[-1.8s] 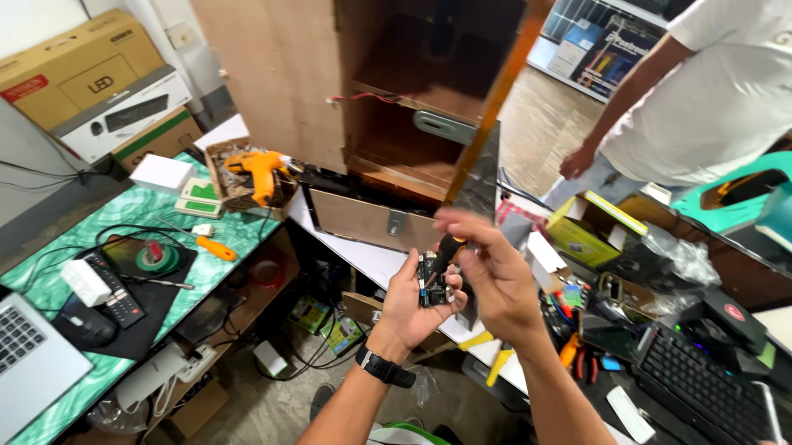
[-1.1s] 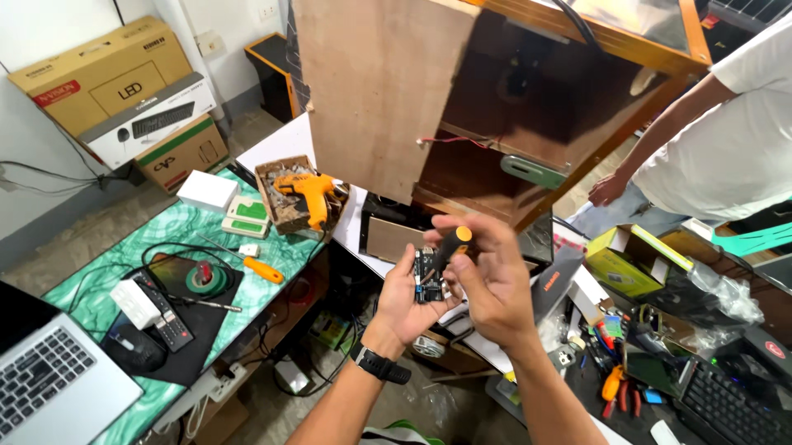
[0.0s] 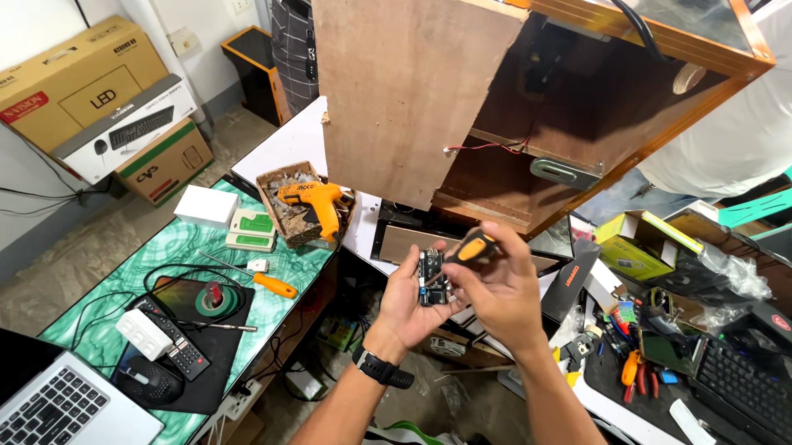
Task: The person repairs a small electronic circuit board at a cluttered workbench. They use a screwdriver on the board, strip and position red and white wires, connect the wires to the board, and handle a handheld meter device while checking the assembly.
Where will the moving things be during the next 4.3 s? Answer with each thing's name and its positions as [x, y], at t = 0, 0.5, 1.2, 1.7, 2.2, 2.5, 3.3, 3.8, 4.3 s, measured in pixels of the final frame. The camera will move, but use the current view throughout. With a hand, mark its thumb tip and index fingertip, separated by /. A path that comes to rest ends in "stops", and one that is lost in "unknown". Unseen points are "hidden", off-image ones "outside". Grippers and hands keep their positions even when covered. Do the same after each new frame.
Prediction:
small circuit board: [433, 277] [436, 267] [427, 250] [423, 256] [428, 256] [429, 254] [428, 256] [421, 275] [402, 329]
black and yellow screwdriver: [463, 253] [464, 249] [464, 224] [442, 226] [456, 227] [450, 224] [453, 222] [437, 244] [448, 298]
left hand: [412, 248]/[441, 247] [418, 239]/[448, 238] [412, 221]/[435, 222] [410, 229]/[432, 229] [412, 231]/[435, 230] [414, 229]/[437, 228] [412, 230]/[436, 229] [403, 251]/[425, 247] [376, 315]/[395, 301]
right hand: [448, 274]/[484, 222] [448, 269]/[482, 223] [462, 237]/[485, 213] [459, 233]/[456, 209] [454, 235]/[467, 214] [454, 237]/[461, 211] [450, 232]/[462, 212] [452, 250]/[447, 221] [458, 292]/[455, 273]

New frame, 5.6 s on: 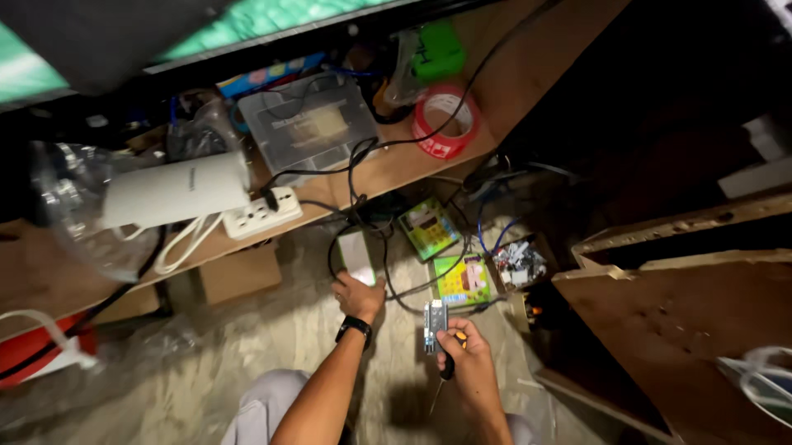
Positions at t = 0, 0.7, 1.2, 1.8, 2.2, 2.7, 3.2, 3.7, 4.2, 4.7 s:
small circuit board: [436, 325] [477, 312] [480, 321] [478, 293] [501, 306] [534, 332] [574, 174] [460, 30] outside outside
black and yellow screwdriver: [447, 366] [478, 356] [484, 363] [487, 319] [507, 334] [551, 365] [609, 290] [481, 163] hidden hidden
green cardboard box: [463, 281] [463, 281] [463, 281] [461, 279] [489, 301] [500, 304] [373, 60] outside outside outside
left hand: [387, 271]/[339, 264] [330, 273]/[346, 281] [400, 294]/[389, 283] [453, 280]/[439, 268] [485, 285]/[477, 275] [470, 347]/[419, 265] [278, 154]/[171, 49] outside outside outside
right hand: [441, 333]/[443, 326] [483, 324]/[479, 315] [480, 331]/[484, 321] [475, 287]/[474, 287] [509, 299]/[508, 302] [542, 346]/[546, 342] [588, 199]/[567, 189] [442, 25]/[447, 40] outside/[459, 1] outside

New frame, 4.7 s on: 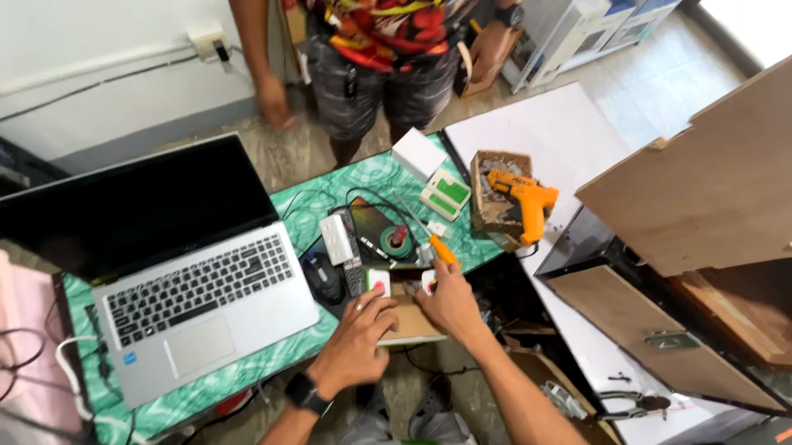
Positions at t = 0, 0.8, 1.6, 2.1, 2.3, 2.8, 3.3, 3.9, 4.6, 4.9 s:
black and yellow screwdriver: hidden [442, 293] [458, 292] [482, 315] [483, 338] [417, 416] [320, 413] [287, 408] [297, 409] [333, 401]
green cardboard box: [406, 307] [402, 317] [409, 288] [429, 315] [432, 341] [370, 384] [276, 383] [254, 374] [259, 367] [259, 367]
red and white wire bundle: hidden hidden [362, 266] [351, 281] [344, 309] [317, 434] [258, 444] [249, 433] [251, 437] outside
left hand: [379, 341]/[392, 324] [419, 293]/[416, 290] [353, 261]/[353, 245] [341, 275]/[343, 259] [333, 301]/[334, 284] [306, 427]/[305, 419] [251, 442]/[242, 422] [242, 438]/[236, 427] [243, 442]/[241, 428] [309, 444]/[308, 428]
right hand: [417, 292]/[435, 262] [433, 293]/[434, 269] [434, 284]/[446, 263] [469, 309]/[461, 298] [476, 333]/[467, 326] [400, 394]/[397, 392] [301, 388]/[298, 385] [258, 384]/[260, 374] [275, 411]/[272, 396] outside

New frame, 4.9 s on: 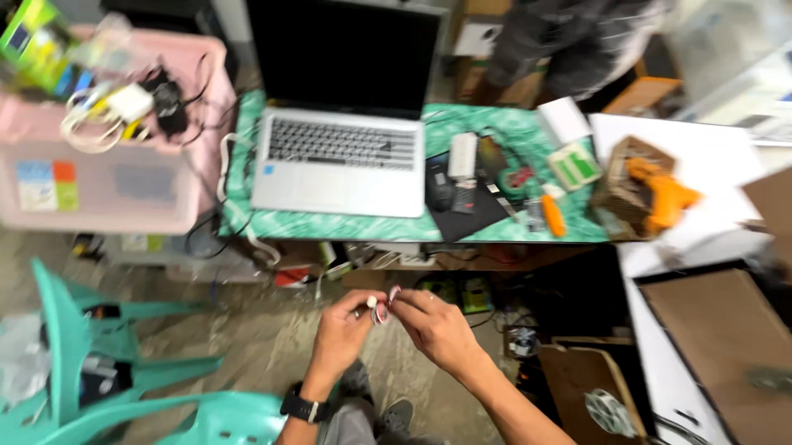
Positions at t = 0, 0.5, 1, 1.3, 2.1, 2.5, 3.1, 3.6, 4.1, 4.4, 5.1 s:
black and yellow screwdriver: [414, 286] [512, 283] [673, 278] [682, 255] [615, 268] [590, 273] [614, 259] [591, 276] [612, 264] [616, 243] [621, 247]
red and white wire bundle: [385, 305] [513, 308] [553, 248] [575, 223] [589, 213] [598, 221] [593, 219] [599, 220] [560, 191] [568, 196] [582, 220]
left hand: [381, 309]/[384, 297] [499, 313]/[514, 303] [543, 231]/[560, 244] [571, 211]/[579, 211] [578, 194]/[584, 232] [594, 214]/[599, 208] [568, 219]/[592, 214] [583, 205]/[612, 194] [559, 197]/[568, 199] [563, 204]/[577, 201] [571, 221]/[586, 215]
right hand: [401, 317]/[391, 300] [540, 330]/[533, 302] [592, 274]/[595, 244] [594, 239]/[602, 210] [603, 221]/[612, 212] [611, 228]/[597, 230] [614, 220]/[600, 224] [592, 225]/[583, 233] [601, 236]/[595, 247] [594, 218]/[591, 225] [602, 217]/[591, 219]

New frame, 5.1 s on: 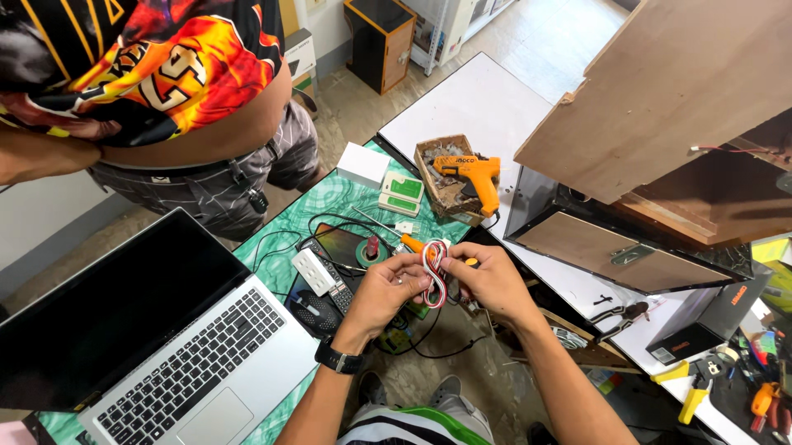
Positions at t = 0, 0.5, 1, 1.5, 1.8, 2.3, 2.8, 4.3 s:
black and yellow screwdriver: [474, 274] [482, 286] [478, 299] [491, 301] [487, 289] [482, 268] [572, 246] [497, 308]
red and white wire bundle: [433, 272] [435, 265] [430, 273] [414, 258] [397, 259] [450, 258] [482, 261] [442, 287]
left hand: [427, 280]/[433, 261] [411, 267]/[418, 261] [415, 269]/[422, 266] [358, 242]/[361, 240] [378, 236]/[384, 231] [442, 262]/[444, 272] [417, 300]/[412, 316] [440, 262]/[446, 259]
right hand: [444, 262]/[439, 265] [458, 254]/[452, 260] [449, 262]/[442, 265] [469, 263]/[469, 272] [467, 285]/[474, 268] [482, 231]/[471, 234] [599, 201]/[589, 202] [477, 302]/[474, 294]

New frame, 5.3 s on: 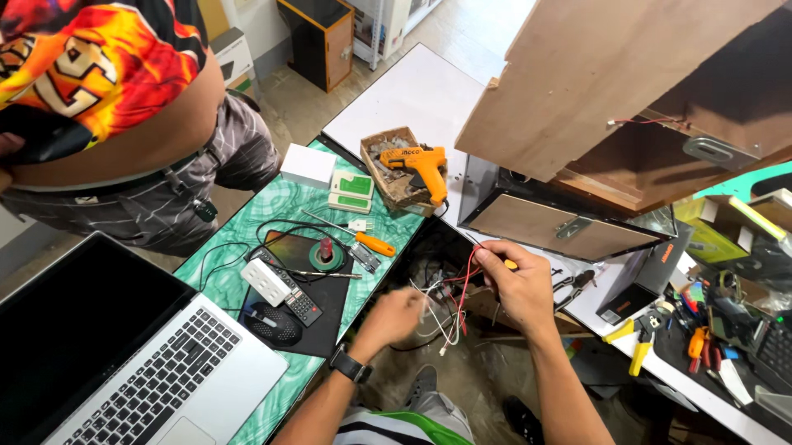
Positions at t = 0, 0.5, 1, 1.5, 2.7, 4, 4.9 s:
black and yellow screwdriver: [505, 272] [501, 276] [493, 279] [476, 284] [481, 260] [389, 262] hidden
red and white wire bundle: [455, 297] [460, 262] [450, 262] [440, 257] [440, 258] [320, 325] [333, 304]
left hand: [425, 300]/[426, 299] [452, 257]/[453, 255] [446, 260]/[450, 247] [437, 262]/[442, 257] [432, 267]/[436, 272] [322, 302]/[329, 301] [339, 298]/[348, 297]
right hand: [481, 254]/[476, 253] [472, 262]/[468, 259] [461, 268]/[460, 259] [445, 273]/[445, 269] [467, 228]/[458, 233] [384, 240]/[385, 226] [342, 292]/[337, 300]

